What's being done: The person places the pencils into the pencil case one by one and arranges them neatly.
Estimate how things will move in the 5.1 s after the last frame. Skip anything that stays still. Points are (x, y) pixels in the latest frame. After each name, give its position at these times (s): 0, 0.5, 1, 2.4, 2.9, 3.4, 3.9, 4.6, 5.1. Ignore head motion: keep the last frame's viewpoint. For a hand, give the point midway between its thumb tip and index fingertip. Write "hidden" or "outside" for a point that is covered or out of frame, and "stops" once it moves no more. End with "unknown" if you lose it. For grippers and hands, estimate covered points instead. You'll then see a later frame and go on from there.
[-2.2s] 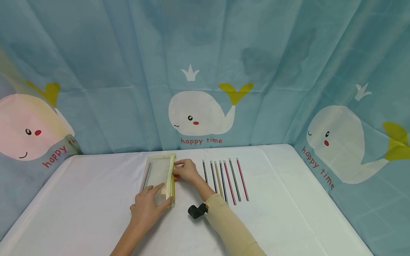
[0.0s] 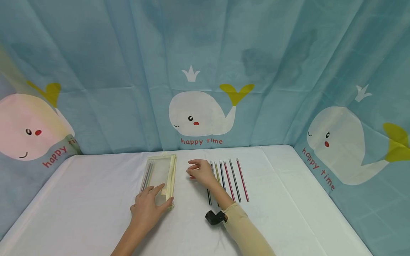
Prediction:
black striped pencil: (208, 188) (208, 188) (208, 188) (202, 184) (201, 184) (200, 183) (198, 181) (196, 181) (194, 182)
right hand: (183, 168) (194, 164) (199, 164) (193, 175) (193, 177) (193, 175) (192, 172) (188, 173) (185, 174)

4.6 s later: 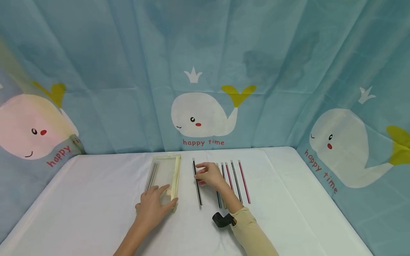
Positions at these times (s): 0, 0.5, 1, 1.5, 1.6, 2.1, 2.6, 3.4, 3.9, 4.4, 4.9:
black striped pencil: (197, 182) (195, 182) (189, 183) (184, 182) (184, 182) (180, 181) (177, 182) hidden hidden hidden hidden
right hand: (190, 173) (187, 174) (181, 175) (176, 174) (175, 174) (172, 173) (170, 172) (167, 172) (168, 172) (173, 172) (184, 172)

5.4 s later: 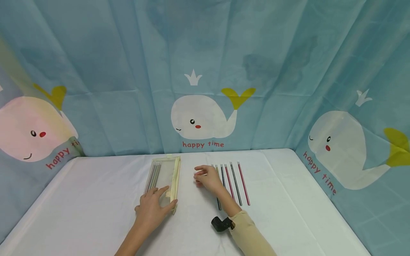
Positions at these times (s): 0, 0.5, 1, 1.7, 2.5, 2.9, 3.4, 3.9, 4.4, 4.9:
dark blue striped pencil: (218, 201) (218, 201) (218, 201) (216, 188) (211, 190) (209, 191) (206, 191) (205, 192) (201, 191) (199, 191)
right hand: (190, 174) (198, 171) (207, 168) (206, 172) (202, 179) (199, 182) (199, 181) (197, 181) (194, 180) (191, 180)

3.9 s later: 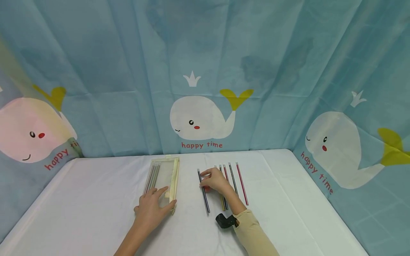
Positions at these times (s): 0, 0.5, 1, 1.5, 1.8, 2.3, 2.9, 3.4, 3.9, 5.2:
dark blue striped pencil: (204, 191) (201, 190) (199, 190) (195, 190) (192, 190) (187, 189) (182, 187) (179, 186) (176, 185) (161, 185)
right hand: (196, 181) (193, 180) (190, 181) (186, 181) (183, 180) (178, 180) (173, 177) (170, 176) (169, 174) (166, 175)

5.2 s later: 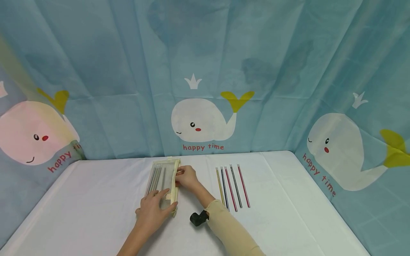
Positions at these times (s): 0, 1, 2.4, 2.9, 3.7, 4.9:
yellow striped pencil: (220, 189) (220, 189) (220, 189) (220, 189) (217, 193) (211, 193)
right hand: (168, 176) (186, 177) (209, 173) (211, 173) (208, 180) (206, 182)

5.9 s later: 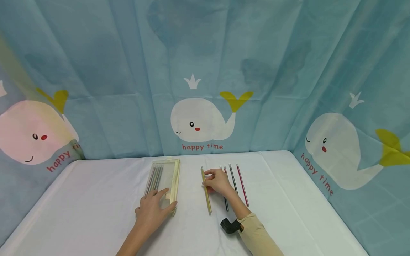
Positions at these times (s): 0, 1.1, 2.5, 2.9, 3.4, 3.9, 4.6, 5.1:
yellow striped pencil: (206, 190) (192, 189) (180, 186) (177, 186) hidden hidden hidden hidden
right hand: (199, 180) (184, 179) (172, 176) (171, 175) (169, 175) (166, 176) (177, 176) (189, 174)

